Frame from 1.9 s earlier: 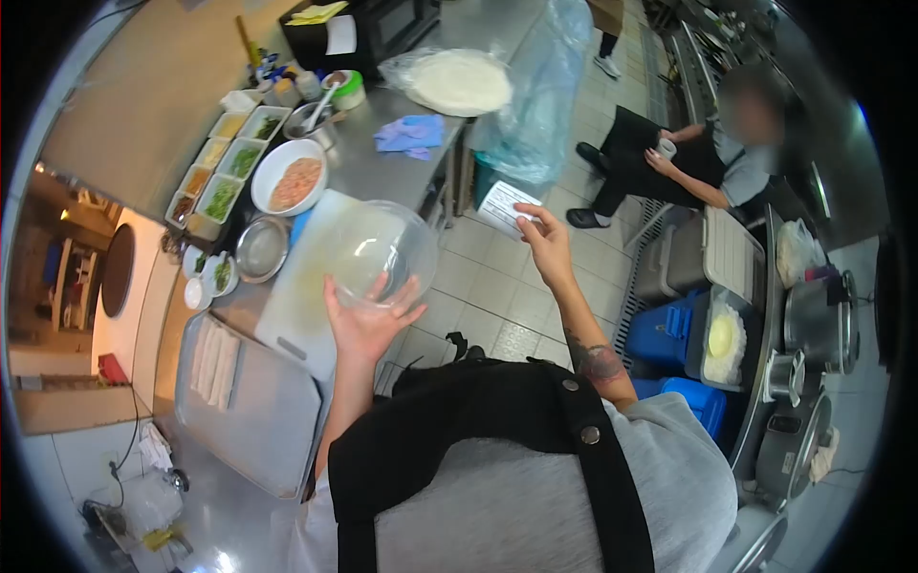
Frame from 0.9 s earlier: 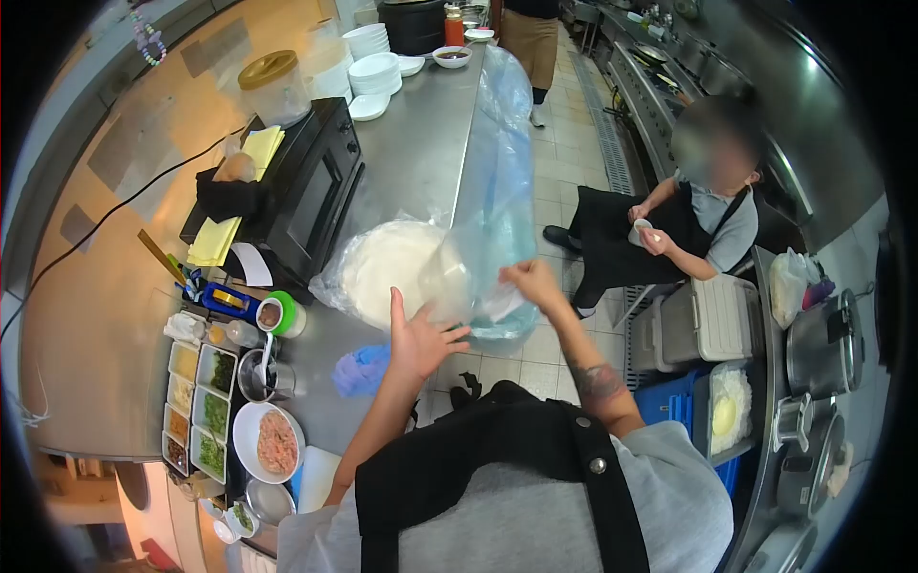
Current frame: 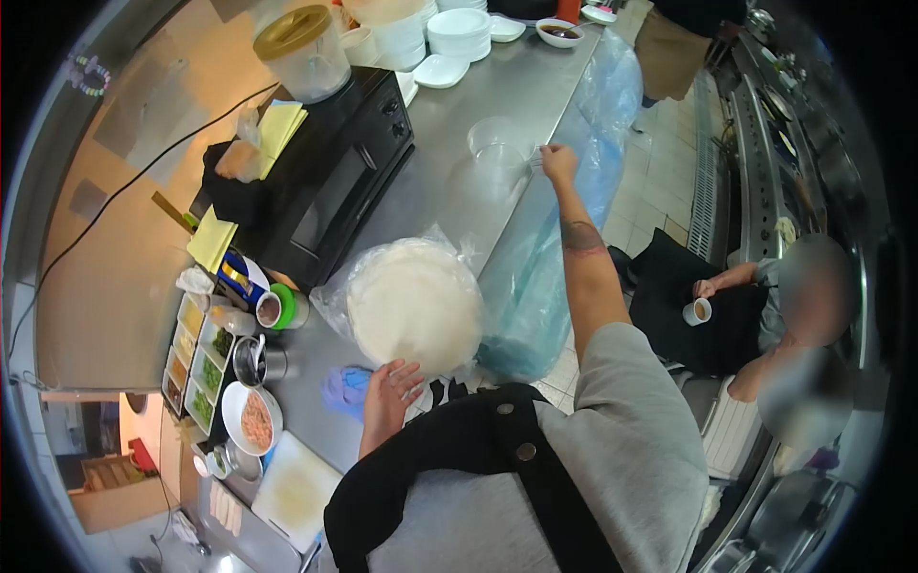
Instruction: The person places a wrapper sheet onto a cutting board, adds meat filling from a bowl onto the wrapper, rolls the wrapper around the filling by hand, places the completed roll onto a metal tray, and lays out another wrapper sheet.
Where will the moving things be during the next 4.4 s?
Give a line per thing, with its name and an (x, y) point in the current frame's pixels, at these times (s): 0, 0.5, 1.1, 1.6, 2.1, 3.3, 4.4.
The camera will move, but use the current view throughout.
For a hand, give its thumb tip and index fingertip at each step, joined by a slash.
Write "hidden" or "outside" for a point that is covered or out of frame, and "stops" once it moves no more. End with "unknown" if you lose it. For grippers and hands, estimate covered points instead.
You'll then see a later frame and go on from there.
white paper label: (535, 162) (517, 201) (511, 176) stops
round white wrapper sheet: (413, 307) (413, 307) (413, 307) (413, 307) (407, 313) (290, 545) (307, 496)
left hand: (388, 366)/(402, 362) (483, 175)/(482, 144) (482, 176)/(469, 143) (397, 424)/(369, 408) (344, 544)/(331, 541) (275, 563)/(266, 552) (293, 517)/(284, 511)
right hand: (536, 150)/(545, 153) (526, 200)/(534, 189) (540, 183)/(550, 182) (481, 273)/(484, 268) (416, 325)/(421, 313) (301, 553)/(290, 539) (317, 481)/(313, 471)

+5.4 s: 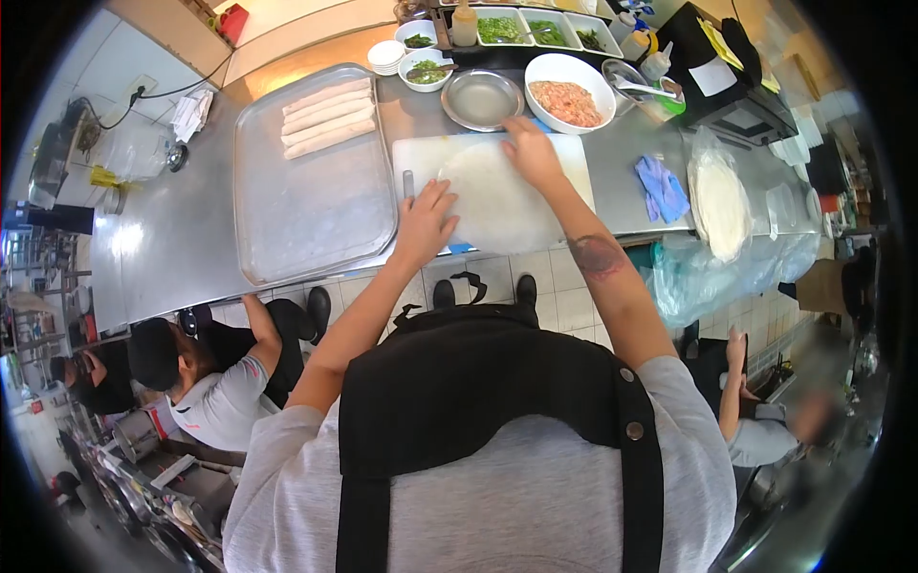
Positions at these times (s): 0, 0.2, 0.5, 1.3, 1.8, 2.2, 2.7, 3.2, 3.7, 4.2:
portion of pink meat filling: hidden hidden hidden hidden hidden hidden hidden hidden (551, 89) (568, 106)
left hand: (451, 221)/(453, 196) (454, 221)/(453, 199) (453, 222)/(452, 199) (453, 220)/(449, 198) (443, 216)/(434, 187) (442, 216)/(431, 183) (438, 214)/(433, 191) (444, 212)/(441, 189) (531, 105)/(549, 123) unknown
right hand: (511, 140)/(512, 125) (481, 138)/(479, 125) (484, 141)/(484, 134) (528, 213)/(557, 186) (469, 158)/(469, 141) (463, 186)/(475, 147) (516, 197)/(550, 167) (561, 101)/(571, 89) (541, 79)/(548, 87) (563, 109)/(563, 106)

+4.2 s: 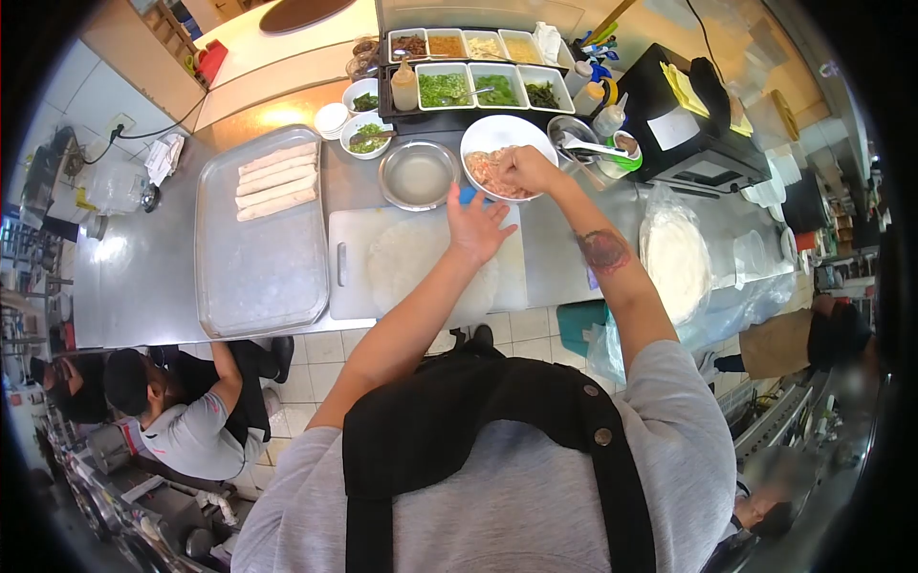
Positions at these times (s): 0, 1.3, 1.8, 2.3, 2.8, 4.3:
portion of pink meat filling: (505, 173) (421, 281) (418, 285) (422, 286) (422, 286) (413, 290)
right hand: (500, 177)/(502, 172) (428, 290)/(432, 270) (430, 287)/(432, 272) (509, 204)/(507, 187) (444, 265)/(443, 253) (416, 293)/(418, 287)

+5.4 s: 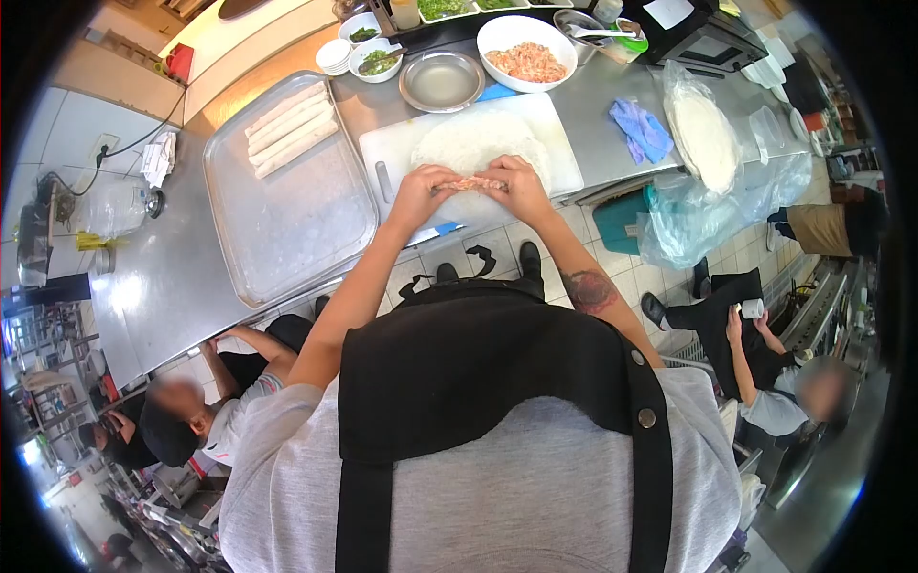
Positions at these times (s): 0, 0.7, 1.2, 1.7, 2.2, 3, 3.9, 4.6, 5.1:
portion of pink meat filling: (469, 183) (482, 180) (495, 186) (496, 182) (501, 183) (485, 184) (486, 183) (477, 184) (493, 184)
left hand: (454, 197)/(459, 178) (475, 193)/(479, 176) (492, 196)/(497, 179) (502, 190)/(504, 180) (507, 192)/(511, 181) (434, 207)/(426, 176) (353, 240)/(341, 227) (454, 198)/(450, 179) (488, 188)/(487, 181)
right hand: (482, 194)/(478, 173) (491, 184)/(493, 175) (500, 191)/(499, 168) (512, 189)/(513, 178) (519, 191)/(517, 169) (514, 189)/(511, 169) (509, 90)/(514, 77) (502, 180)/(500, 176) (507, 190)/(513, 174)

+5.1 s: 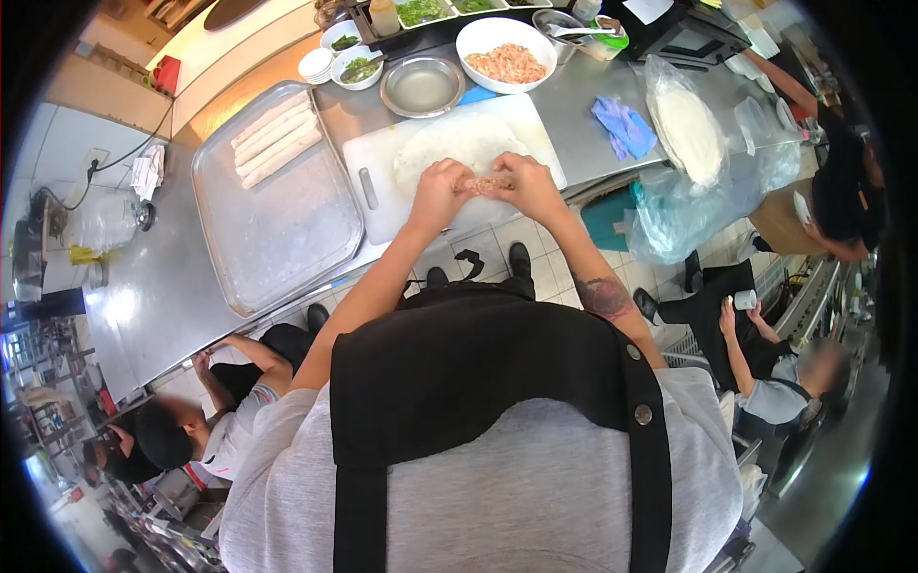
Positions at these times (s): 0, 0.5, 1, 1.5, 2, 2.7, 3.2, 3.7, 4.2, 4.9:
portion of pink meat filling: (478, 186) (478, 186) (479, 183) (477, 186) (470, 186) (450, 187) (462, 186) stops
left hand: (471, 190)/(470, 184) (478, 197)/(477, 174) (480, 198)/(480, 181) (470, 190)/(470, 180) (460, 196)/(464, 181) (425, 194)/(431, 182) (425, 196)/(430, 180) (415, 200)/(415, 180) (408, 198)/(406, 186) (447, 228)/(447, 206)
right hand: (490, 191)/(496, 175) (491, 192)/(496, 184) (485, 186)/(491, 179) (492, 181)/(493, 176) (483, 198)/(482, 174) (466, 195)/(471, 185) (503, 195)/(498, 175) (523, 193)/(519, 171) (528, 196)/(522, 170) (509, 210)/(506, 202)

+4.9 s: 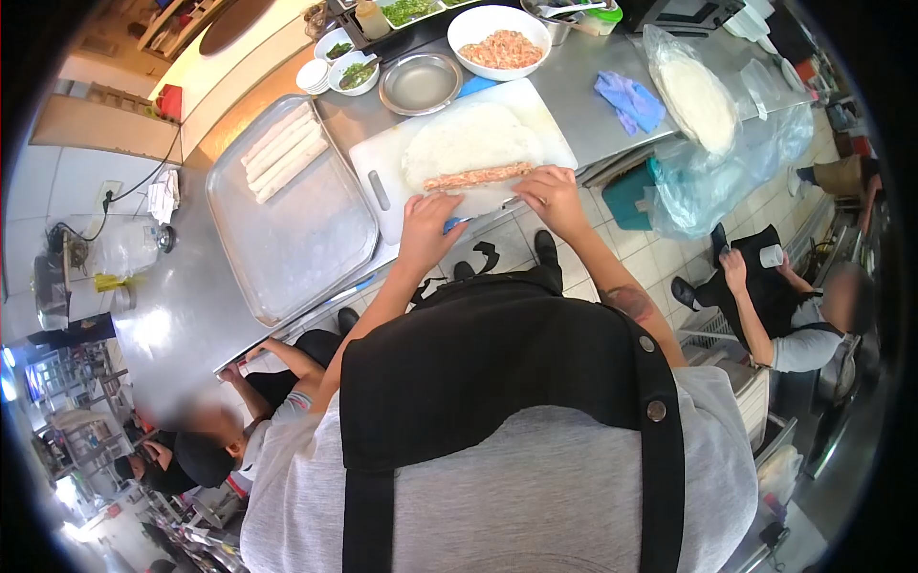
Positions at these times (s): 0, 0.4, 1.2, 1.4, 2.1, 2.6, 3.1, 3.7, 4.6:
round white wrapper sheet: (472, 158) (471, 141) (469, 134) (470, 135) (467, 134) (471, 141) (469, 138) (472, 147) (470, 146)
portion of pink meat filling: (476, 178) (473, 162) (482, 162) (482, 163) (454, 170) (475, 165) stops
left hand: (462, 222)/(458, 200) (436, 166)/(441, 152) (476, 172)/(478, 155) (471, 172)/(469, 160) (443, 180)/(443, 164) (445, 181)/(444, 169) (459, 182)/(457, 167) (437, 187)/(433, 174) (437, 187)/(433, 173)
right hand: (522, 198)/(518, 190) (515, 144)/(510, 139) (484, 166)/(485, 154) (486, 170)/(486, 157) (456, 177)/(454, 165) (497, 173)/(493, 157) (494, 177)/(491, 162) (512, 175)/(515, 161) (508, 177)/(513, 164)

